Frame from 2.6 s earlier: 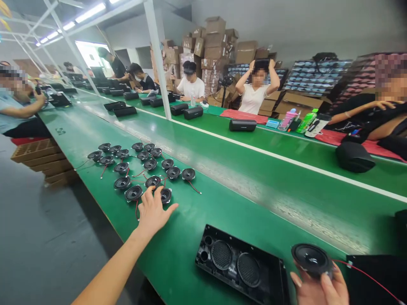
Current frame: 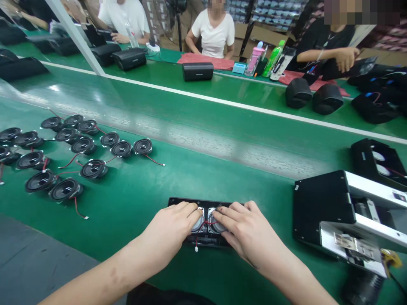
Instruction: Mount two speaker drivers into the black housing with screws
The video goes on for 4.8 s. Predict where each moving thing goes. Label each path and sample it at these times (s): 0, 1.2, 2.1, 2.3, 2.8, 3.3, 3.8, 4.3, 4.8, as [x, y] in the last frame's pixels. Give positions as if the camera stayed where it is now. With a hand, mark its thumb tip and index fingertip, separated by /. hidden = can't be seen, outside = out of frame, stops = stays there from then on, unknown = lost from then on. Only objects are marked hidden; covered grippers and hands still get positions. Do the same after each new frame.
round speaker driver with red wire: [216, 220] [219, 221] [219, 221] [219, 221] [219, 221] [220, 221] [220, 221] [219, 220] [243, 242]
round speaker driver with red wire: [196, 219] [195, 219] [195, 219] [196, 219] [196, 219] [195, 218] [195, 218] [210, 226] [227, 235]
black rectangular speaker housing: [209, 224] [209, 223] [208, 224] [208, 224] [208, 224] [208, 224] [207, 224] [204, 218] [227, 238]
black electric screwdriver with yellow cord wrap: [364, 286] [364, 286] [364, 286] [364, 286] [364, 286] [364, 286] [364, 286] [364, 286] outside
left hand: [183, 227]/[200, 219] [191, 226]/[199, 216] [191, 226]/[199, 218] [190, 227]/[199, 218] [189, 227]/[199, 218] [188, 228]/[200, 217] [185, 226]/[197, 215] [206, 243]/[223, 216] [223, 255]/[247, 238]
right hand: [222, 228]/[213, 215] [225, 226]/[221, 214] [225, 228]/[221, 214] [226, 228]/[221, 214] [226, 227]/[222, 214] [227, 226]/[222, 213] [228, 229]/[220, 209] [374, 272]/[374, 275] outside

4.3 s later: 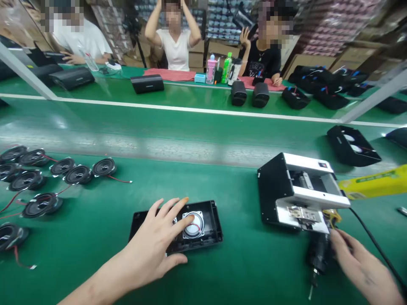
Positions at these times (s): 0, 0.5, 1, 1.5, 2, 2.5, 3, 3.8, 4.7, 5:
round speaker driver with red wire: [193, 225] [217, 239] [230, 244] [229, 243] [232, 244] [232, 243] [237, 245] stops
round speaker driver with red wire: [181, 234] [198, 238] [201, 240] [205, 241] [208, 242] [212, 237] [214, 238] [216, 240] hidden hidden
black rectangular speaker housing: [178, 227] [202, 240] [217, 242] [215, 243] [217, 243] [213, 240] [220, 245] [223, 244] [220, 242] [220, 242]
black electric screwdriver with yellow cord wrap: [320, 250] outside outside outside outside outside outside [357, 214] [299, 206] [291, 207]
left hand: [183, 252]/[195, 219] [199, 259]/[219, 234] [218, 245]/[230, 232] [225, 249]/[230, 233] [224, 261]/[235, 230] [213, 253]/[235, 240] [223, 263]/[242, 245] [224, 263]/[241, 242] stops
right hand: [331, 232]/[333, 236] outside outside outside unknown

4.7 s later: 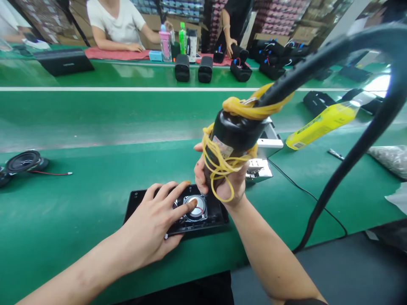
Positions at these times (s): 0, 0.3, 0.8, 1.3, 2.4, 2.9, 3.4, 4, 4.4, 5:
round speaker driver with red wire: [195, 208] [195, 208] [202, 207] [203, 207] [204, 208] [205, 208] [204, 208] [203, 208] [203, 208] [208, 208]
black rectangular speaker housing: [178, 211] [178, 211] [182, 212] [185, 213] [193, 211] [193, 212] [193, 212] [191, 212] [189, 213] [193, 213]
black electric screwdriver with yellow cord wrap: [228, 148] [224, 151] [386, 124] [365, 113] [210, 131] [207, 133] [202, 136] [198, 144] [322, 124] [370, 119]
left hand: [183, 229]/[197, 204] [183, 231]/[196, 205] [192, 228]/[205, 213] [183, 232]/[201, 211] [180, 234]/[200, 206] [181, 233]/[200, 206] [181, 232]/[199, 205] [179, 233]/[200, 204] [179, 233]/[199, 210] [185, 233]/[203, 212]

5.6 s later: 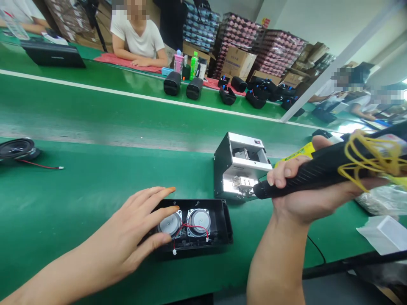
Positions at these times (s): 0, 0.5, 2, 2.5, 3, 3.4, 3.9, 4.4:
black electric screwdriver with yellow cord wrap: [334, 164] [261, 149] [194, 164] [215, 160] [347, 165] [338, 153] [334, 157] [338, 159]
left hand: [163, 233]/[178, 211] [165, 233]/[174, 212] [165, 231]/[173, 215] [170, 244]/[176, 216] [154, 249]/[172, 224] [159, 246]/[175, 223] [158, 247]/[174, 225] [157, 249]/[173, 224]
right hand: [401, 169]/[310, 139] [299, 150]/[224, 135] [211, 175]/[168, 168] [238, 156]/[196, 144] outside/[346, 129] [389, 163]/[310, 136] [381, 168]/[306, 142] [387, 172]/[310, 142]

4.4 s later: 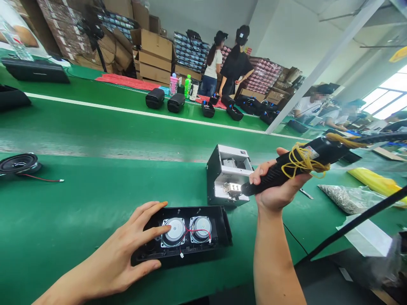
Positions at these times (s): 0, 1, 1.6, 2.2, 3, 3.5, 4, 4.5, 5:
black electric screwdriver with yellow cord wrap: [294, 164] [187, 160] [175, 164] [170, 171] [167, 177] [266, 164] [288, 154] [286, 156] [289, 161]
left hand: [154, 255]/[170, 230] [155, 259]/[171, 231] [158, 259]/[173, 230] [158, 258]/[173, 230] [157, 256]/[172, 230] [149, 253]/[169, 233] [181, 259]/[195, 228] [183, 257]/[198, 226] [198, 261]/[208, 230]
right hand: [319, 172]/[277, 152] [201, 162]/[169, 154] [183, 168]/[161, 160] [173, 179]/[156, 168] [170, 186]/[150, 183] [281, 168]/[234, 146] [313, 156]/[271, 149] [308, 159]/[267, 150] [316, 163]/[272, 147]

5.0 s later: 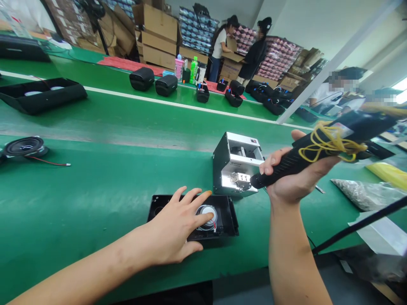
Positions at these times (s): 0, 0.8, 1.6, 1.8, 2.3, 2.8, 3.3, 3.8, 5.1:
black electric screwdriver with yellow cord wrap: [315, 148] [288, 206] [284, 206] [280, 207] [275, 225] [290, 214] [312, 152] [306, 155] [234, 224]
left hand: [203, 248]/[213, 219] [195, 244]/[212, 227] [195, 243]/[212, 227] [197, 243]/[211, 227] [198, 243]/[212, 228] [198, 242]/[210, 227] [196, 248]/[208, 222] [188, 248]/[203, 218] [190, 243]/[204, 218]
right hand: [355, 149]/[292, 133] [331, 216]/[280, 179] [325, 220]/[271, 181] [316, 224]/[266, 186] [296, 241]/[258, 204] [338, 232]/[295, 181] [354, 154]/[296, 136] [346, 154]/[290, 137] [263, 245]/[242, 189]

